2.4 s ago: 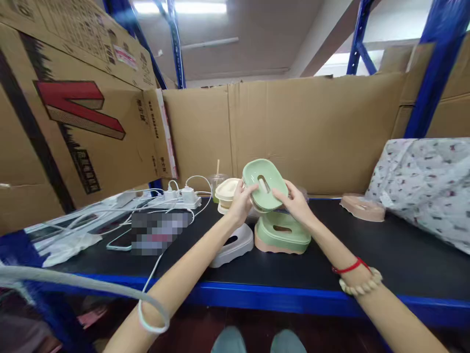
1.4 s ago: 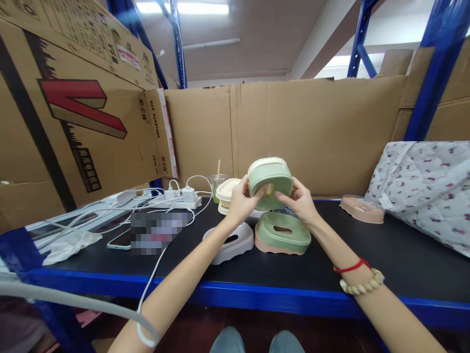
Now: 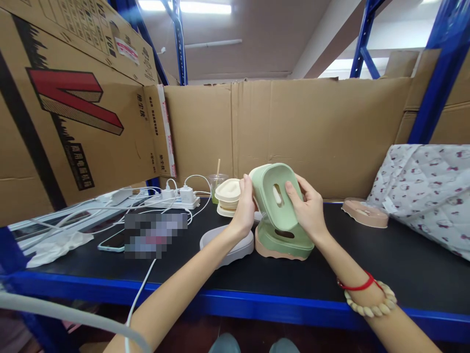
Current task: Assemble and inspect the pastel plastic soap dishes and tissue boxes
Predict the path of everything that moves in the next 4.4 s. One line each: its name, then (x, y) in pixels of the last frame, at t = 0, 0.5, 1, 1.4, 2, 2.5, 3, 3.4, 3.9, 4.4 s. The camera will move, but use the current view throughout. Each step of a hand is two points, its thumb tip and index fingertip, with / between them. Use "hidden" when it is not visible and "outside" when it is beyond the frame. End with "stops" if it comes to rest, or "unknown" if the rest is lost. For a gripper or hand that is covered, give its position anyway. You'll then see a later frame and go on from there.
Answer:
green slotted soap dish: (281, 196) (284, 193) (279, 199) (274, 185) (263, 180) (254, 190) (260, 189) (263, 195) (270, 199) (268, 198)
cream soap dish tray: (258, 181) (258, 190) (259, 191) hidden hidden hidden hidden hidden hidden hidden
clear soap dish lid: hidden hidden hidden hidden (296, 208) (293, 205) (299, 213) (302, 184) (276, 193) (272, 193)
left hand: (247, 173)/(263, 181) (250, 178)/(258, 185) (270, 177)/(267, 186) (266, 188)/(254, 180) (252, 179)/(253, 181) (238, 180)/(247, 182) (254, 186)/(256, 184) (261, 187)/(266, 188) (260, 180)/(274, 188) unknown
right hand: (286, 184)/(283, 175) (295, 179)/(288, 176) (287, 183)/(285, 177) (288, 182)/(281, 182) (306, 178)/(296, 179) (296, 208)/(298, 202) (314, 205)/(313, 207) (315, 184)/(325, 170) (273, 202)/(276, 190) (269, 211)/(269, 186)

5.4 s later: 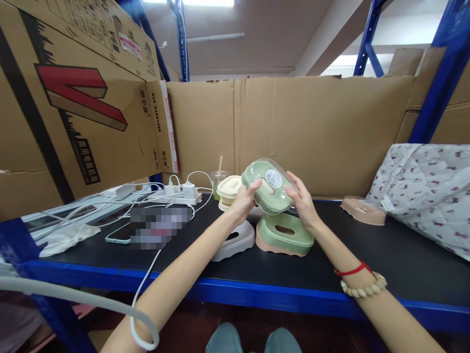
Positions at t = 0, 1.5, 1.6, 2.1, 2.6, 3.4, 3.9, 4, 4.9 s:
green slotted soap dish: (267, 188) (271, 196) (273, 198) (278, 210) (270, 192) (273, 192) (270, 188) (272, 188) (269, 191)
clear soap dish lid: (269, 182) (274, 197) (276, 199) (278, 205) (272, 184) (275, 181) (273, 178) (275, 178) (270, 181)
left hand: (265, 179)/(266, 177) (268, 184)/(262, 176) (269, 184)/(265, 176) (267, 178)/(274, 188) (249, 176)/(265, 178) (251, 179)/(261, 180) (249, 177)/(254, 179) (249, 177)/(253, 178) (259, 175)/(259, 176)
right hand: (282, 187)/(283, 174) (280, 192)/(278, 179) (284, 189)/(278, 176) (283, 181)/(275, 186) (281, 185)/(280, 175) (277, 193)/(278, 177) stops

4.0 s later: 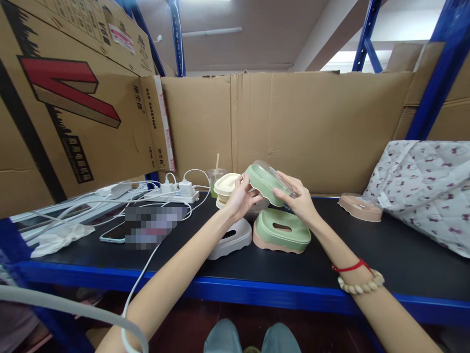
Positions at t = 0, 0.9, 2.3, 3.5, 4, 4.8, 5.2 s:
green slotted soap dish: (269, 185) (265, 189) (339, 203) (341, 206) stops
green slotted soap dish: (282, 228) (282, 228) (282, 228) (282, 228) (282, 228) (283, 226) (286, 204)
cream soap dish tray: (227, 183) (227, 183) (227, 183) (231, 183) (228, 168) (229, 168) (244, 177)
clear soap dish lid: (272, 176) (267, 178) (340, 197) stops
left hand: (246, 174)/(251, 176) (256, 172)/(256, 174) (248, 175)/(249, 175) (239, 191)/(218, 177) (230, 158)/(235, 171) (227, 168)/(235, 170) (245, 170)/(245, 171)
right hand: (272, 191)/(274, 175) (273, 191)/(275, 172) (327, 198)/(353, 194) (274, 198)/(271, 197) (281, 194)/(278, 194) (272, 212)/(272, 214) (285, 187)/(285, 193)

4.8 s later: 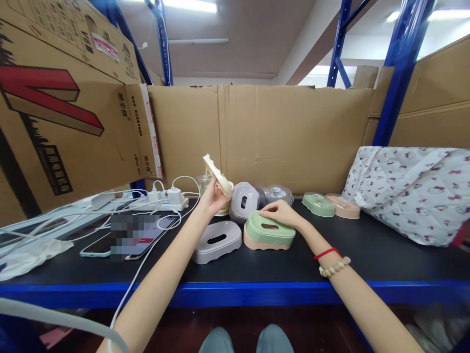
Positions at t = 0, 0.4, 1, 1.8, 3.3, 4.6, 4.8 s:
green slotted soap dish: (269, 227) (272, 207) (262, 199) (257, 202) (245, 199) (250, 201) (249, 201)
cream soap dish tray: (217, 176) (231, 184) (246, 202) hidden hidden hidden hidden
left hand: (215, 175)/(223, 177) (232, 176)/(233, 177) (241, 186)/(240, 185) (252, 188)/(250, 185) (235, 192)/(237, 190) (241, 194)/(244, 193) (242, 195)/(245, 193)
right hand: (259, 215)/(260, 217) (270, 191)/(271, 197) (265, 195)/(268, 182) (258, 193)/(257, 196) (269, 204)/(273, 199) (272, 205)/(258, 194) (271, 205)/(258, 195)

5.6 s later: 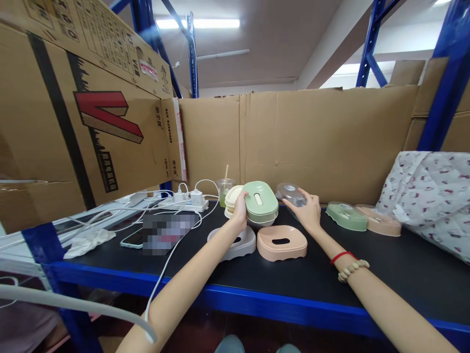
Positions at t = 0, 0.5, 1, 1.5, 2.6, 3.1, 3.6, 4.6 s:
stack of clear lids: (292, 194) (291, 199) (291, 198) (296, 208) (293, 206) (293, 205) (289, 205) (295, 207)
right hand: (284, 200)/(297, 190) (285, 208)/(293, 195) (286, 203)/(290, 194) (291, 221)/(289, 208) (284, 215)/(291, 201) (290, 214)/(293, 208) (286, 202)/(293, 195) (288, 214)/(291, 196)

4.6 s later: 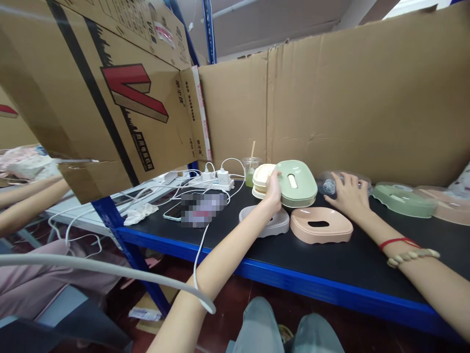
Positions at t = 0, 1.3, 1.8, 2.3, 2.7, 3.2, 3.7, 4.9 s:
clear soap dish lid: hidden hidden hidden hidden (332, 189) (330, 193) (338, 166) (303, 168)
stack of clear lids: (343, 186) (341, 187) (341, 187) (334, 188) (354, 183) (370, 186) stops
right hand: (326, 195)/(330, 175) (334, 189)/(332, 178) (328, 199)/(336, 174) (331, 185)/(324, 181) (346, 185)/(339, 180) (320, 200)/(330, 191) (331, 170)/(336, 164) (318, 169)/(312, 167)

